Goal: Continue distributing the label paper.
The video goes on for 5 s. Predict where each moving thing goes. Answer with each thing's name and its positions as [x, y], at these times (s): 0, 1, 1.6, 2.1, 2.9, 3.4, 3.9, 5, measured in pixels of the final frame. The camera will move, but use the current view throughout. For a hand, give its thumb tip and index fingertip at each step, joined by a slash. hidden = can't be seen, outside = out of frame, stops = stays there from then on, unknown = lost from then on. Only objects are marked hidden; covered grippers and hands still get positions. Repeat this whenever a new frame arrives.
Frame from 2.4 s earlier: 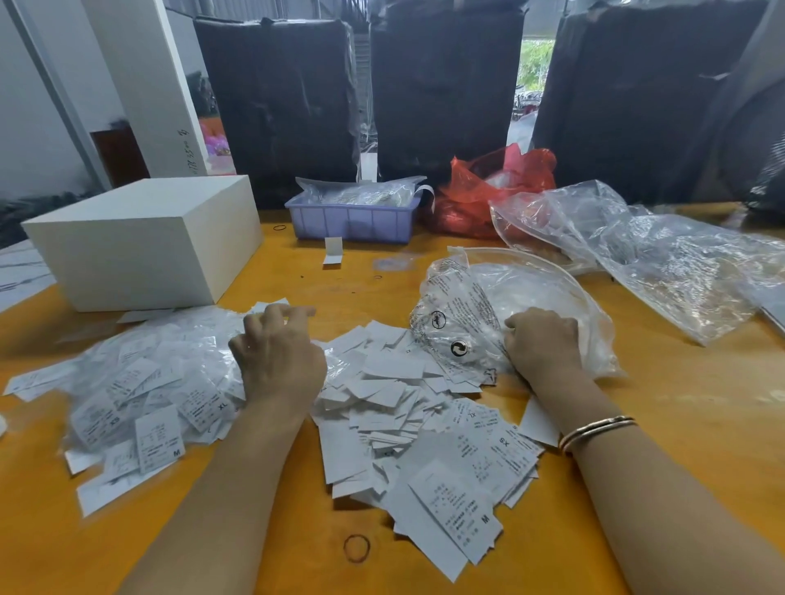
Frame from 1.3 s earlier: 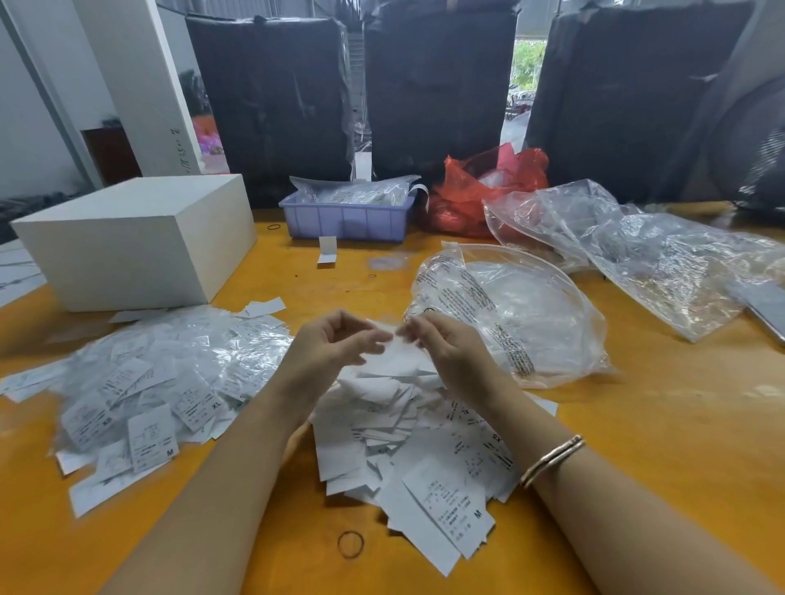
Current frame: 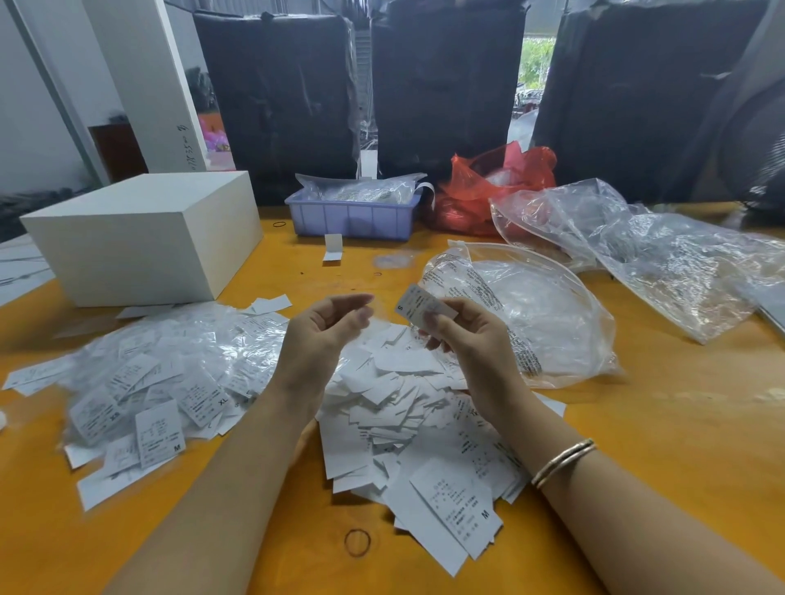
white printed paper label: [423, 308] [404, 330] [415, 311] [400, 337] [380, 352] [321, 337] hidden hidden
small clear plastic pouch: [363, 318] [368, 321] [359, 313] [375, 331] [380, 352] [323, 337] hidden hidden
left hand: [369, 308]/[372, 295] [372, 312]/[375, 299] [364, 308]/[364, 288] [377, 318]/[382, 305] [388, 334]/[391, 315] [315, 307]/[328, 294] [322, 330]/[317, 308] [380, 317]/[390, 316]
right hand: [427, 320]/[424, 309] [413, 336]/[403, 326] [421, 320]/[418, 306] [412, 337]/[394, 306] [396, 337]/[390, 339] [512, 286]/[497, 273] [520, 329]/[514, 333] [415, 324]/[397, 329]

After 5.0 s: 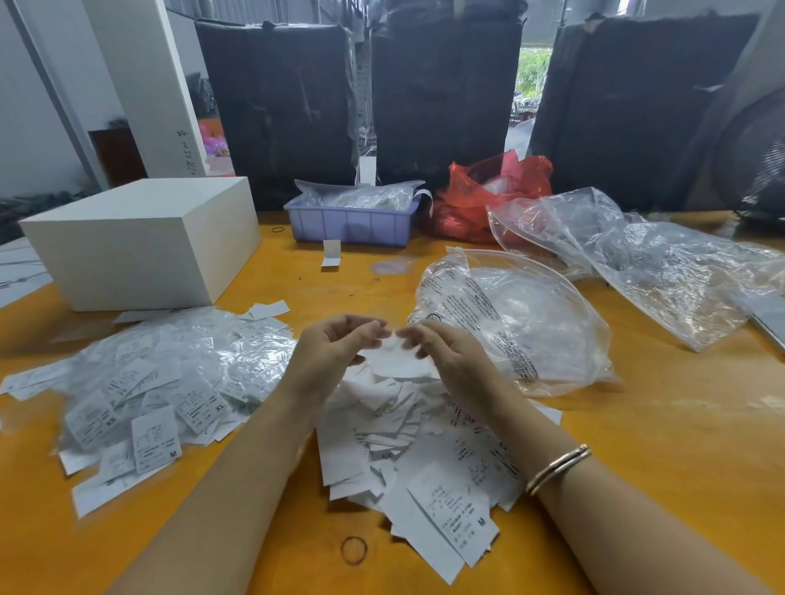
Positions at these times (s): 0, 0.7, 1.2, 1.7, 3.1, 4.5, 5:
white printed paper label: hidden [417, 324] [411, 344] [402, 326] [415, 325] [414, 322] [408, 334]
small clear plastic pouch: [391, 340] [364, 333] [370, 324] [387, 349] [365, 336] stops
left hand: [378, 323]/[388, 323] [369, 328]/[362, 303] [380, 327]/[366, 308] [390, 336]/[392, 335] [378, 332]/[376, 326] stops
right hand: [413, 331]/[395, 335] [429, 339]/[421, 327] [407, 337]/[391, 329] [399, 344]/[401, 351] [437, 337]/[419, 328] [440, 332]/[419, 314] [431, 337]/[411, 320]

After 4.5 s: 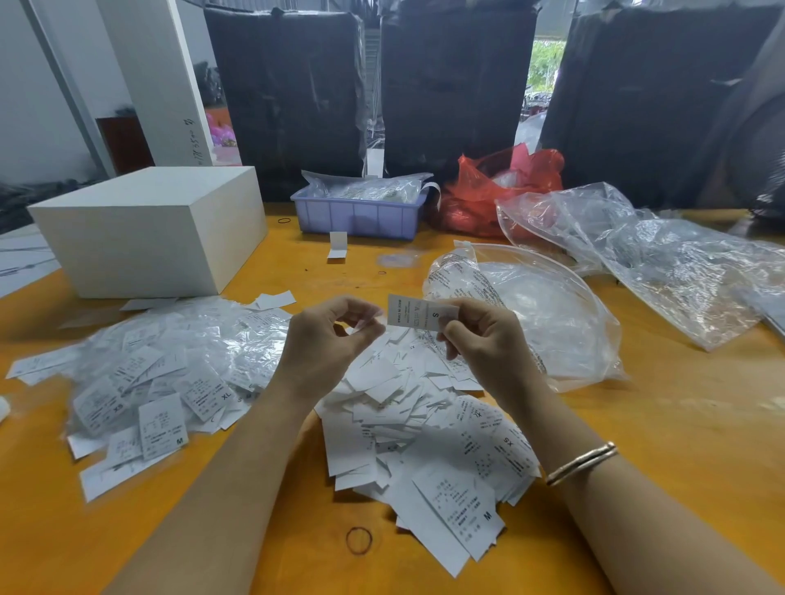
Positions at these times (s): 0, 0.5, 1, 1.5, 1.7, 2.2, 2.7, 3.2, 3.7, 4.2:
white printed paper label: [422, 314] [415, 327] [431, 312] [428, 313] [422, 326] [413, 338] [403, 328] [381, 361] [389, 368] [386, 371]
small clear plastic pouch: [373, 326] [374, 329] [381, 325] [381, 325] [384, 331] [390, 341] [394, 331] [381, 361] [389, 368] [386, 371]
left hand: [382, 326]/[380, 313] [382, 326]/[384, 315] [387, 324]/[390, 310] [388, 322]/[389, 312] [391, 327]/[392, 320] [407, 344]/[406, 342] [393, 341]/[399, 328] [398, 338]/[401, 332] [394, 343]/[398, 315] [386, 334]/[391, 317]
right hand: [448, 325]/[428, 306] [438, 330]/[419, 313] [435, 318]/[430, 317] [431, 317]/[426, 315] [428, 330]/[419, 329] [418, 343]/[404, 335] [429, 313]/[431, 290] [403, 339]/[393, 323] [416, 340]/[403, 325] [408, 344]/[390, 332]

